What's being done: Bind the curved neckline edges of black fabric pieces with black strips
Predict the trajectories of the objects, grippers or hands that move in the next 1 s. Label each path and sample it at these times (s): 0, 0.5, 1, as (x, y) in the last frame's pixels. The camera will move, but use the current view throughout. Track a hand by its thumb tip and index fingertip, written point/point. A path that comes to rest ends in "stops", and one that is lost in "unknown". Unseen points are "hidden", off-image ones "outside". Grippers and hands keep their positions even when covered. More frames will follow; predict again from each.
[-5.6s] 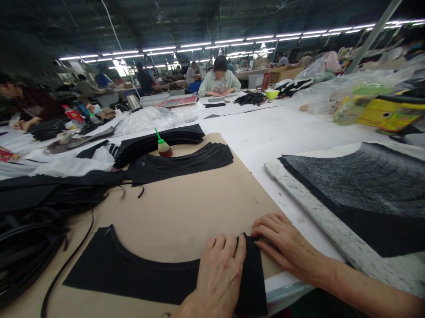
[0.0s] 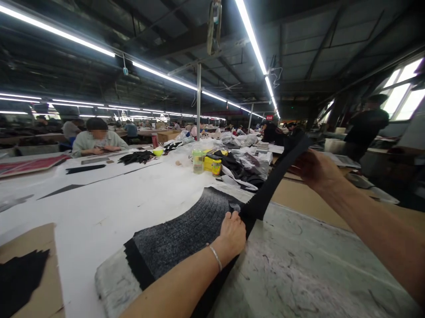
left hand: (247, 231)/(244, 227) (246, 228)/(245, 225) outside

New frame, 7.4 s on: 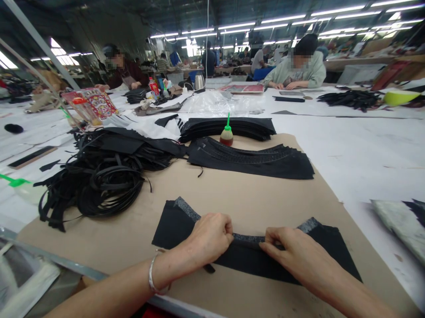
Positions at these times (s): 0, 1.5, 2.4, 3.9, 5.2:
black curved fabric piece: (249, 258) (247, 256) (245, 254) (244, 252) (258, 258)
narrow black binding strip: (248, 245) (248, 243) (259, 249) (256, 245) (261, 245)
left hand: (227, 237)/(232, 240) (228, 237)/(227, 229) (247, 261)/(267, 248) (254, 260)/(272, 249) (256, 265)/(257, 249)
right hand: (265, 241)/(273, 256) (268, 243)/(273, 251) (294, 241)/(299, 247) (319, 235)/(320, 239) (289, 239)/(279, 235)

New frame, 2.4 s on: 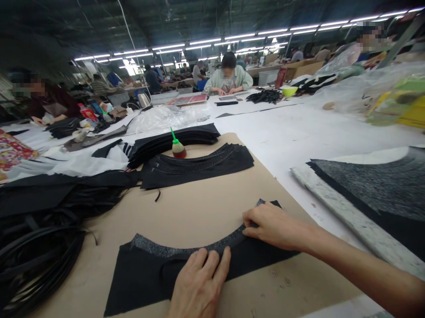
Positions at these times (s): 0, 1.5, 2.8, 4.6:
black curved fabric piece: (212, 263) (212, 261) (223, 261) (208, 265)
narrow black binding strip: (222, 252) (221, 249) (223, 247) (204, 254)
left hand: (216, 270)/(229, 247) (222, 265)/(233, 246) (222, 271)/(220, 253) (159, 254)/(160, 249)
right hand: (247, 229)/(252, 232) (264, 213)/(265, 217) (241, 230)/(234, 229) (210, 266)/(186, 265)

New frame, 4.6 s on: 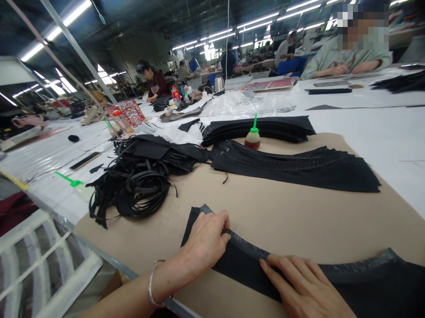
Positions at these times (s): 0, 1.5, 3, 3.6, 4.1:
black curved fabric piece: (286, 283) (254, 269) (253, 267) (253, 264) (252, 263)
narrow black binding strip: (282, 269) (261, 256) (262, 255) (255, 252) (254, 251)
left hand: (226, 235)/(228, 231) (213, 220)/(210, 204) (205, 211)/(215, 205) (205, 213)/(208, 215) (193, 209)/(205, 215)
right hand: (290, 286)/(257, 264) (238, 255)/(220, 230) (217, 220)/(216, 213) (218, 223)/(209, 223) (220, 231)/(209, 223)

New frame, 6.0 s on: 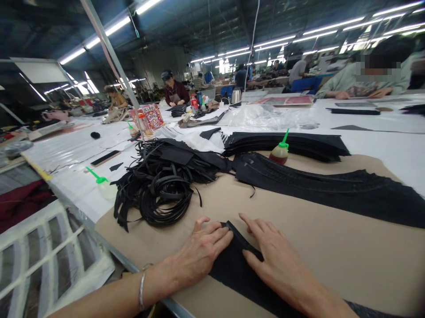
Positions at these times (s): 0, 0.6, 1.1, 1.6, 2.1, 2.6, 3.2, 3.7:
black curved fabric piece: (296, 302) outside outside outside outside outside outside outside
narrow black binding strip: (305, 292) (348, 314) outside (356, 317) outside outside outside outside
left hand: (223, 247)/(236, 237) (247, 250)/(261, 252) (252, 253)/(269, 265) (249, 253)/(266, 265) (254, 268)/(279, 269) (260, 275)/(282, 274) (257, 280)/(291, 285) (278, 306)/(296, 296)
right hand: (247, 249)/(237, 217) (269, 266)/(259, 256) (282, 273)/(270, 271) (281, 274)/(272, 274) (292, 281)/(283, 286) (316, 299)/(302, 307) (327, 313)/outside (302, 305)/(295, 312)

